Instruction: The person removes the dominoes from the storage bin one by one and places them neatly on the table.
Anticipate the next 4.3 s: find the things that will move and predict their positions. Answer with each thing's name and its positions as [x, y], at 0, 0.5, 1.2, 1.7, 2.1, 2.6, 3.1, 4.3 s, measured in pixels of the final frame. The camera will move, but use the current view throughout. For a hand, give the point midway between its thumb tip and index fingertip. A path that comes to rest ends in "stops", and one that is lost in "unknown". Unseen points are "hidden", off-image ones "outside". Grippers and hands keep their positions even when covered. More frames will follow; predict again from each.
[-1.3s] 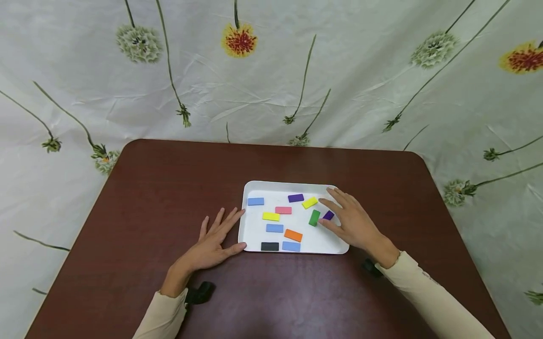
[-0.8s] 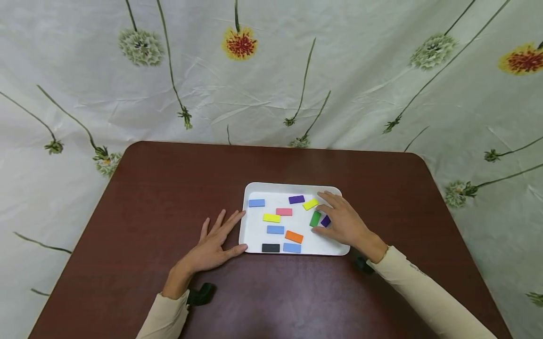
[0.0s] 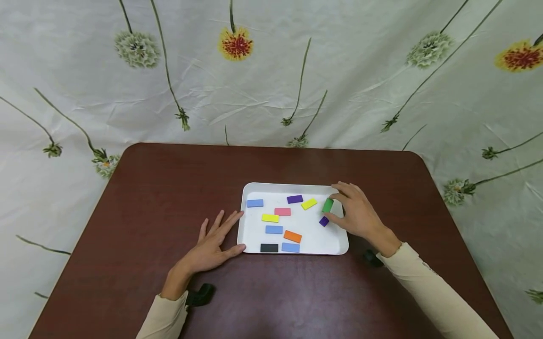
green domino: [327, 205] [348, 194] [358, 200] stops
right hand: [317, 208] [337, 197] [347, 200] [344, 199] [327, 204] [314, 219] [318, 214] [323, 199]

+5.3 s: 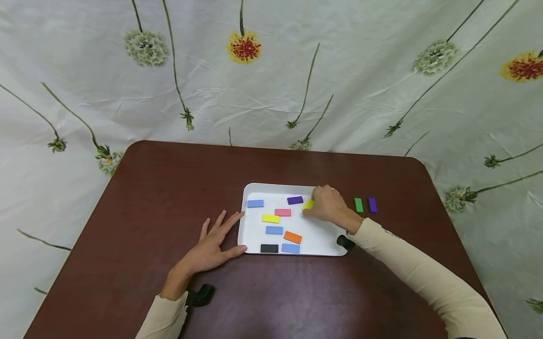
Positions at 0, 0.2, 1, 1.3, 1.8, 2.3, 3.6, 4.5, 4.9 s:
yellow domino: [309, 204] [312, 201] [383, 198] [386, 202] [385, 206] hidden [384, 206] stops
purple domino: [295, 200] [295, 200] [295, 200] [295, 200] [295, 200] [295, 200] [295, 200] [313, 205] [349, 196]
right hand: [297, 208] [301, 204] [370, 200] [374, 204] [373, 206] [336, 198] [288, 205] [305, 209] [340, 201]

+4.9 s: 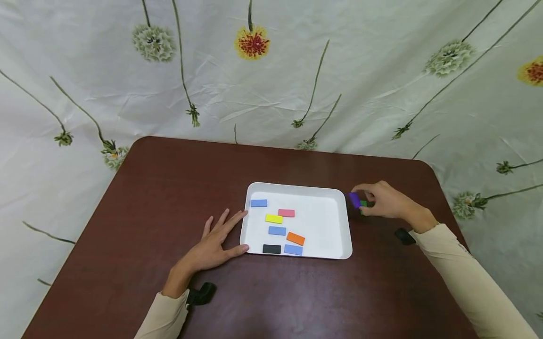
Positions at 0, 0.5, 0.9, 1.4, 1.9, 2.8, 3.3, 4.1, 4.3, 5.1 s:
purple domino: [355, 200] [398, 203] [401, 208] stops
pink domino: [287, 213] [287, 213] [287, 213] [287, 213] [287, 213] [287, 213] [287, 213] [332, 189] [364, 190] [411, 209]
right hand: [345, 202] [386, 204] [390, 209] [389, 208] [356, 198] [280, 213] [276, 214] [320, 192] [351, 192] [398, 209]

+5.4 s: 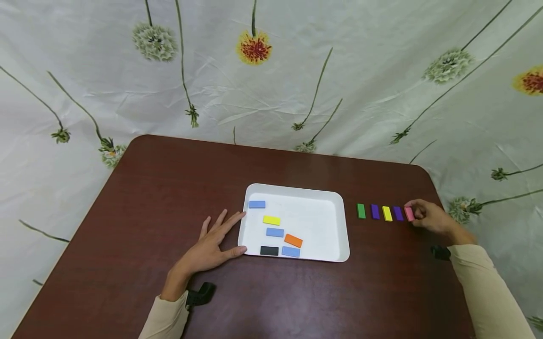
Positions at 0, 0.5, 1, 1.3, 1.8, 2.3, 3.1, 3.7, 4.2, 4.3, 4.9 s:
orange domino: [294, 241] [294, 241] [294, 241] [294, 241] [294, 241] [296, 243] [332, 222] [366, 233] [364, 233] stops
right hand: [396, 214] [376, 204] [324, 207] [299, 226] [283, 241] [285, 244] [322, 223] [356, 234] [354, 235] [353, 235] [325, 228]

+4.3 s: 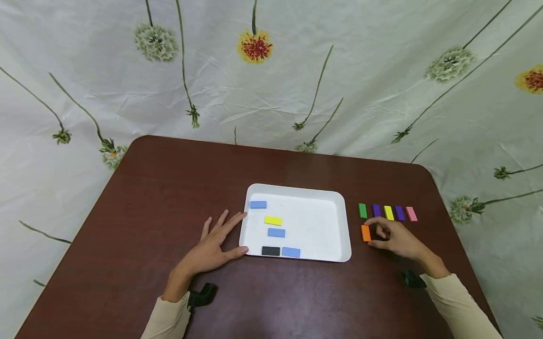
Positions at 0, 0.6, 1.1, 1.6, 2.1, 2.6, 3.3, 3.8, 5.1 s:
light blue domino: [291, 252] [291, 252] [291, 252] [291, 249] [292, 249] [305, 234] [360, 227] [380, 233] [379, 233]
right hand: [355, 235] [326, 228] [286, 248] [281, 250] [283, 247] [295, 235] [349, 228] [368, 233] [367, 229]

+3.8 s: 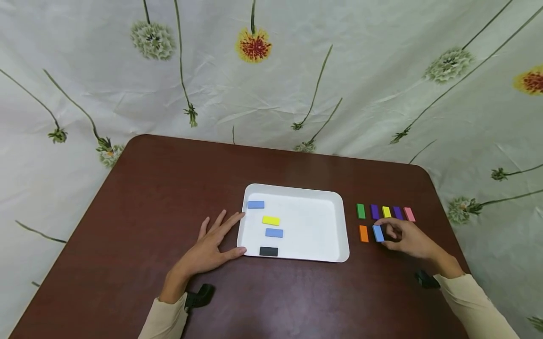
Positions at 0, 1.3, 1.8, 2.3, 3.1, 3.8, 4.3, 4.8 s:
light blue domino: [274, 233] [274, 233] [274, 233] [274, 233] [274, 233] [279, 231] [309, 215] [350, 217]
right hand: [367, 234] [365, 230] [337, 218] [298, 220] [264, 231] [269, 231] [299, 217] [340, 219]

